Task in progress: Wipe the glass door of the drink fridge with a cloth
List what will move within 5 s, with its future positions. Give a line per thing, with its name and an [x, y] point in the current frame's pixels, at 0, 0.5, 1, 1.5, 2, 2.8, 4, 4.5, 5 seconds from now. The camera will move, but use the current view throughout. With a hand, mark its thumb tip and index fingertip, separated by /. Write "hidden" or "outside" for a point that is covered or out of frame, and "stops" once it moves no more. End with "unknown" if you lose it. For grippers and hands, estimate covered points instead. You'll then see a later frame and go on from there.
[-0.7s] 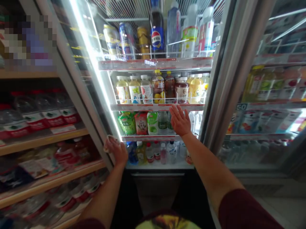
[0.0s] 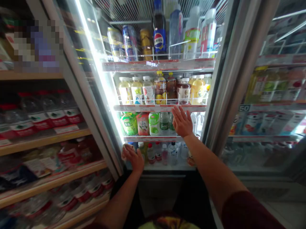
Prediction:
pale patterned cloth: [128, 151] [145, 152] [150, 132] [153, 128] [159, 127] [160, 123] [181, 129] [172, 140] [179, 122]
left hand: [137, 149]/[126, 146] [156, 156]/[150, 147] [158, 139]/[158, 129] [160, 135]/[161, 125] [164, 135]/[167, 126] [163, 132]/[169, 122] [142, 120]/[142, 111] stops
right hand: [174, 119]/[171, 109] [174, 119]/[170, 109] [180, 128]/[176, 120] [180, 128]/[176, 120] [180, 128]/[177, 120] [180, 132]/[178, 123] [188, 128]/[186, 123] [178, 139]/[175, 130] [179, 122]/[176, 115]

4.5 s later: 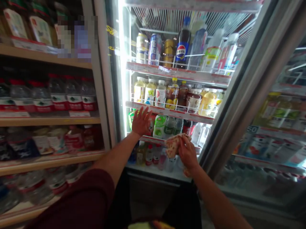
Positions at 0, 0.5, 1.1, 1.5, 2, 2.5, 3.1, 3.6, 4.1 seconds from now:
pale patterned cloth: [175, 145] [186, 129] [192, 129] [193, 130] [186, 117] [176, 112] [165, 109] [161, 102] [162, 107]
right hand: [181, 146]/[180, 136] [185, 128]/[184, 122] [190, 131]/[192, 121] [190, 133]/[189, 124] [183, 121]/[183, 111] [175, 118]/[172, 106] [164, 116]/[158, 107] [160, 110]/[153, 100] [163, 114]/[157, 104]

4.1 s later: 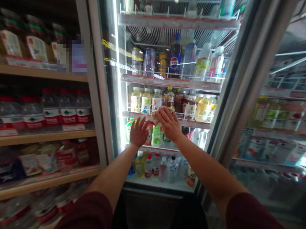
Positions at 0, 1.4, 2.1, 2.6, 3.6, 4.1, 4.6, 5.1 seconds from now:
pale patterned cloth: [159, 116] [159, 117] [159, 116] [155, 113] [140, 106] [131, 102] [151, 96] [158, 108]
left hand: [147, 129]/[150, 120] [159, 123]/[163, 115] [159, 121]/[165, 115] [155, 118]/[161, 110] [142, 113]/[143, 103] [139, 109]/[139, 98] [148, 96]/[155, 86] [159, 109]/[166, 102]
right hand: [161, 122]/[155, 113] [186, 126]/[189, 116] [187, 126]/[187, 116] [186, 126]/[187, 116] [186, 129]/[186, 119] [186, 128]/[187, 118] [188, 126]/[188, 116] [189, 126]/[188, 116]

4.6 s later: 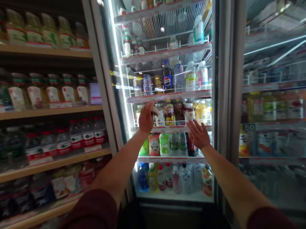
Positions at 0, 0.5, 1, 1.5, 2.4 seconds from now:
pale patterned cloth: [153, 111] [160, 120] [160, 117] [158, 118] [164, 117]
left hand: [150, 112]/[154, 103] [161, 121]/[166, 114] [159, 122]/[167, 115] [157, 123]/[163, 116] [161, 123]/[171, 117]

